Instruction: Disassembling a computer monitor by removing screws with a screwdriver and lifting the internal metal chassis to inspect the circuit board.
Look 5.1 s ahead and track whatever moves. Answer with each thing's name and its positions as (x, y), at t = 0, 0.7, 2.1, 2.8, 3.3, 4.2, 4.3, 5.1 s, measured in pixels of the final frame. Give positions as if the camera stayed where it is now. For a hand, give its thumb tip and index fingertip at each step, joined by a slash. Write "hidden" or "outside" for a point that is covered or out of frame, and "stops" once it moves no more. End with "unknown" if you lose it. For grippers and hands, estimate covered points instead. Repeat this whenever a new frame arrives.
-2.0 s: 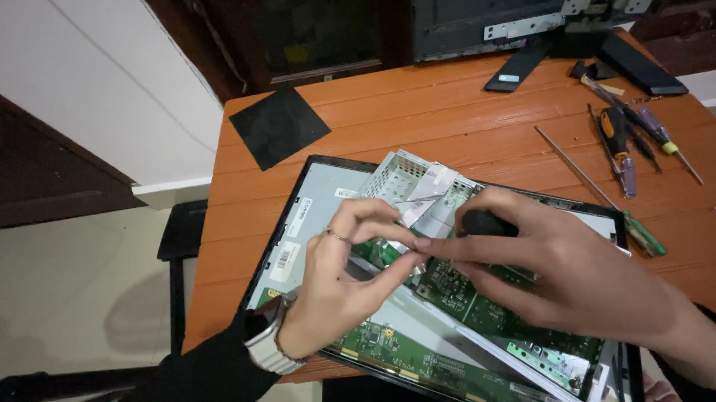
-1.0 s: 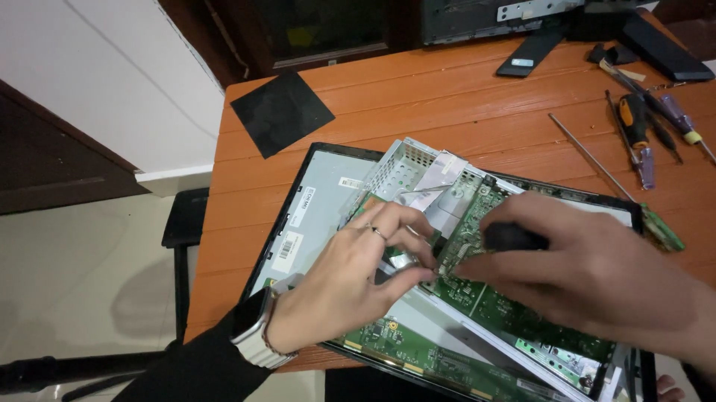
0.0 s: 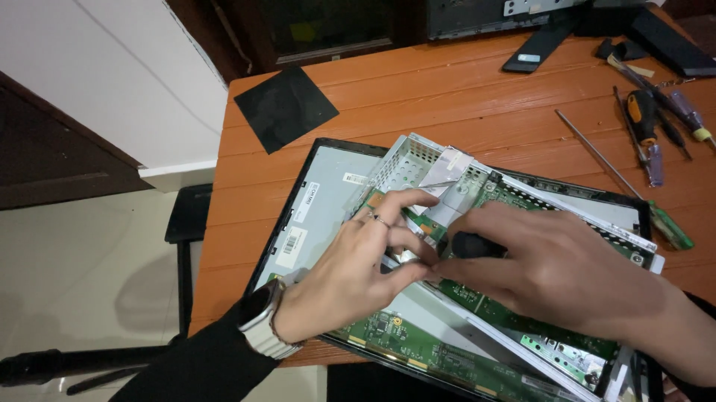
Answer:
black-handled screwdriver: (470, 248) (458, 254) (454, 258) (458, 258) (457, 256) (487, 221) (481, 223) (470, 227)
metal chassis with green circuit board: (487, 290) (486, 273) stops
left hand: (436, 267)/(438, 201) (422, 245)/(435, 201) (419, 246)/(436, 204) (420, 245)/(435, 202) (420, 246)/(435, 203) (426, 262)/(436, 250) (419, 265)/(442, 259) (441, 279)/(444, 266)
right hand: (464, 274)/(435, 265) (448, 286)/(436, 274) (448, 290)/(430, 277) (452, 289)/(431, 277) (452, 287)/(434, 277) (484, 233)/(467, 176) (479, 235)/(460, 182) (465, 249)/(454, 194)

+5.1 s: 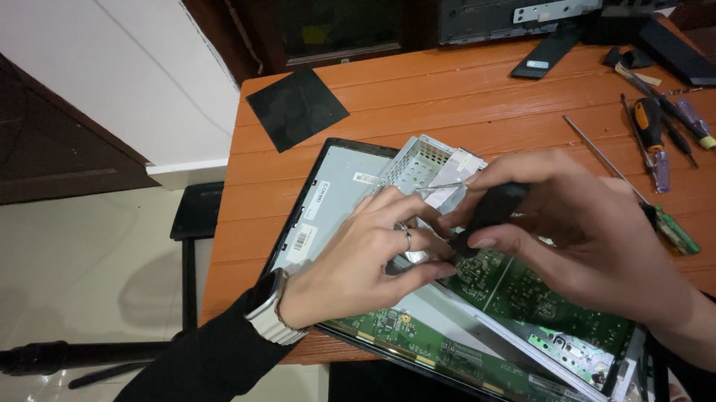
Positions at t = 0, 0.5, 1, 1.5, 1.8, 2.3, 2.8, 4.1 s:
black-handled screwdriver: (483, 221) (478, 228) (476, 230) (474, 232) (476, 237) (475, 242) (477, 242) (481, 245)
right hand: (478, 242)/(468, 188) (470, 254)/(459, 187) (465, 261)/(458, 194) (457, 269)/(455, 198) (502, 228)/(455, 188) (468, 270)/(472, 215) (494, 257)/(476, 211) (491, 292)/(498, 202)

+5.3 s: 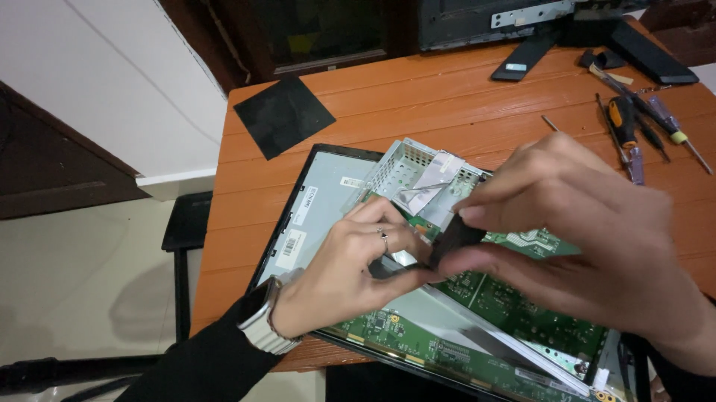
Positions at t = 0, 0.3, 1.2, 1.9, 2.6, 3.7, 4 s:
black-handled screwdriver: (452, 240) (449, 250) (451, 241) (444, 244) (450, 244) (444, 269) (443, 265)
left hand: (434, 276)/(431, 257) (438, 280)/(431, 262) (438, 279)/(437, 254) (436, 273)/(439, 258) (440, 280)/(438, 256) (432, 283)/(438, 264) (439, 297)/(439, 258)
right hand: (457, 268)/(466, 224) (468, 286)/(449, 234) (460, 265)/(465, 215) (463, 249)/(443, 213) (444, 260)/(451, 210) (444, 275)/(455, 235) (443, 273)/(454, 230)

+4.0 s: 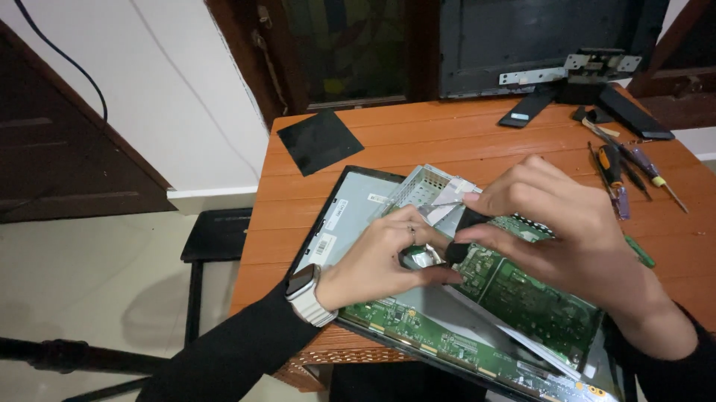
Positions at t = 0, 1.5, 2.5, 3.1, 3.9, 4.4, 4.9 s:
black-handled screwdriver: (462, 240) (469, 233) (484, 231) (482, 227) (477, 226) (470, 233) (467, 234)
left hand: (455, 281)/(455, 252) (454, 278)/(454, 255) (454, 270)/(461, 263) (450, 268)/(453, 254) (451, 266)/(458, 258) stops
right hand: (461, 247)/(471, 214) (472, 243)/(485, 149) (479, 244)/(477, 154) (459, 261)/(471, 158) (468, 259)/(476, 148) (484, 238)/(462, 211) (471, 231)/(456, 210)

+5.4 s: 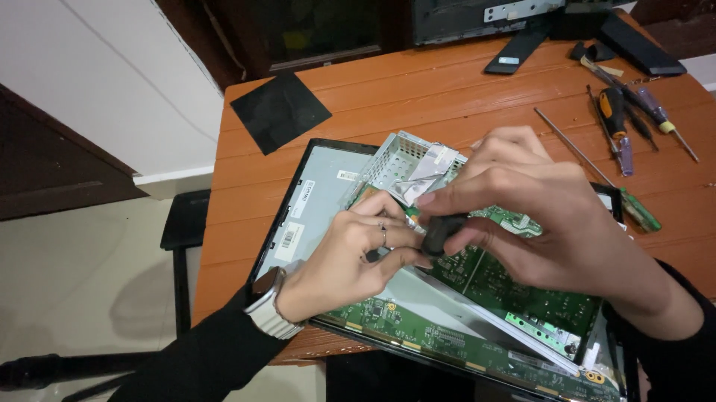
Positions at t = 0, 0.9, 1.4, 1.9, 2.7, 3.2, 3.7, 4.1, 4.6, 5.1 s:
black-handled screwdriver: (440, 234) (669, 154) outside outside outside (628, 108) (583, 132) (568, 146) (589, 138) (589, 138)
white flat ribbon cable: (427, 174) (427, 174) (427, 174) (427, 174) (427, 174) (427, 174) (427, 174) (427, 174) (422, 181) (402, 178)
left hand: (427, 255)/(432, 260) (431, 242)/(438, 220) (446, 269)/(422, 271) (448, 276)/(418, 278) (441, 255)/(441, 247) (438, 252)/(418, 247) (422, 225)/(416, 210) (394, 201)/(400, 181) (403, 216)/(401, 191) (400, 200)/(390, 208)
right hand: (435, 245)/(428, 207) (690, 271)/(665, 246) (659, 365)/(660, 374) outside outside (630, 124)/(660, 109) (593, 165)/(603, 140) (592, 160)/(592, 137) (552, 195)/(543, 169) (538, 204)/(525, 170)

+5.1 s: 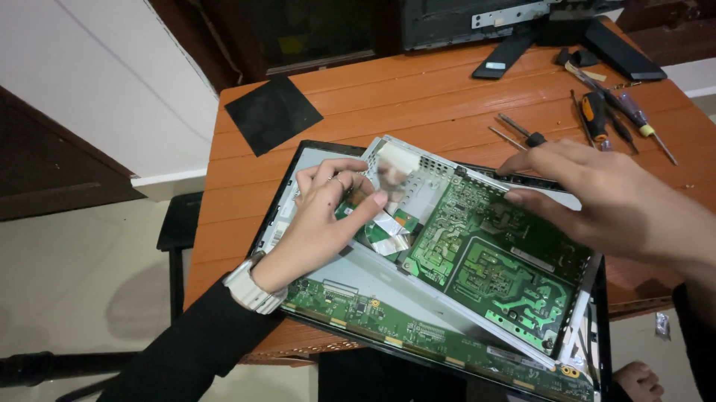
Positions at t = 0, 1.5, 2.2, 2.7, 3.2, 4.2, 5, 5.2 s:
white flat ribbon cable: (388, 176) (346, 170) (359, 174) (410, 173) (411, 171) (399, 173) (385, 182) (387, 183)
left hand: (384, 198)/(376, 205) (387, 203)/(375, 193) (393, 208)/(376, 195) (389, 203)/(385, 178) (384, 196)/(388, 187) (383, 191)/(385, 197) (378, 183)/(389, 201) (379, 185)/(371, 219)
right hand: (517, 202)/(506, 169) (264, 345)/(265, 324) unknown

